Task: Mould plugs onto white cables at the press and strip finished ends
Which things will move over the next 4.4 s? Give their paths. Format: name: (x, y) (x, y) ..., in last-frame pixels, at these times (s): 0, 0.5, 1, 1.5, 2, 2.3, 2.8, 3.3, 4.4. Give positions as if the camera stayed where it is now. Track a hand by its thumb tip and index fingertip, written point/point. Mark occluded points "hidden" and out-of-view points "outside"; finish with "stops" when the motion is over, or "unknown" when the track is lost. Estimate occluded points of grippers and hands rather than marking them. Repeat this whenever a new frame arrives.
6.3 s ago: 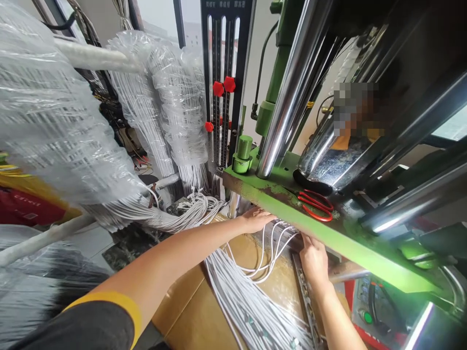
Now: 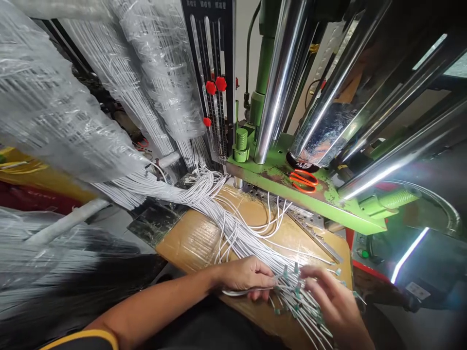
long notched metal jig bar: (314, 236) (310, 233) (307, 250) (291, 254) (290, 252) (292, 254) stops
small bunch of white cables: (261, 287) (261, 264) (267, 273) (271, 284) (272, 285) (270, 268) (274, 269) (272, 268) (273, 265)
left hand: (283, 286)/(273, 297) (281, 266)/(276, 269) (279, 277)/(284, 281) (281, 288)/(293, 290) (280, 284)/(290, 287) (284, 267)/(284, 268) (279, 260)/(289, 264) (283, 256)/(290, 258) (279, 246)/(287, 252)
right hand: (301, 277)/(295, 268) (326, 247)/(323, 239) (313, 267)/(315, 278) (292, 278)/(295, 257) (291, 279)/(293, 260) (285, 274)/(294, 257) (286, 275)/(294, 258) (287, 273)/(295, 256) (288, 277)/(294, 258)

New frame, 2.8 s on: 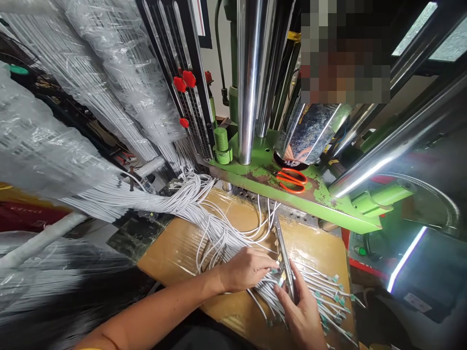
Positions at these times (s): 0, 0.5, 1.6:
left hand: (269, 268)/(280, 271) (274, 263)/(282, 265) (270, 252)/(279, 258)

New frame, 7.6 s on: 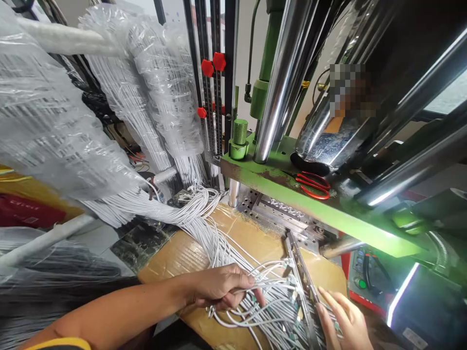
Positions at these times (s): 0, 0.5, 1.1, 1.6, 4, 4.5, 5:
long notched metal jig bar: (301, 292) (301, 292) (301, 292) (301, 292) (288, 231) (286, 208) (285, 207)
long notched metal jig bar: (309, 284) (305, 256) stops
small bunch of white cables: (250, 288) (266, 282) (267, 280) (268, 278) hidden hidden hidden
small bunch of white cables: (276, 307) (276, 307) (276, 307) (276, 307) (270, 267) (273, 235) (273, 235)
left hand: (257, 277)/(262, 307) (264, 288)/(267, 315) (261, 278)/(266, 301) (259, 278)/(264, 301) (273, 229)/(270, 206) (276, 195)/(274, 192) (285, 207)/(279, 208)
right hand: (322, 308)/(318, 292) (290, 273)/(285, 258) (290, 265)/(283, 281) (287, 274)/(285, 279) (299, 258)/(301, 243) unknown

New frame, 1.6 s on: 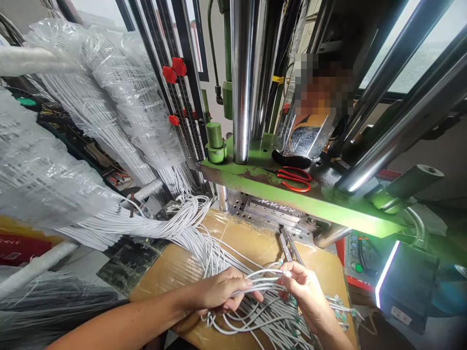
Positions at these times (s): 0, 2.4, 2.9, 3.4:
long notched metal jig bar: (287, 253) (280, 232) (276, 207) (276, 206)
small bunch of white cables: (274, 309) (266, 267) (266, 234) (267, 233)
left hand: (252, 281)/(260, 303) (263, 228)/(260, 205) (265, 194)/(263, 190) (274, 204)/(269, 206)
right hand: (279, 273)/(279, 277) (292, 253)/(294, 238) unknown

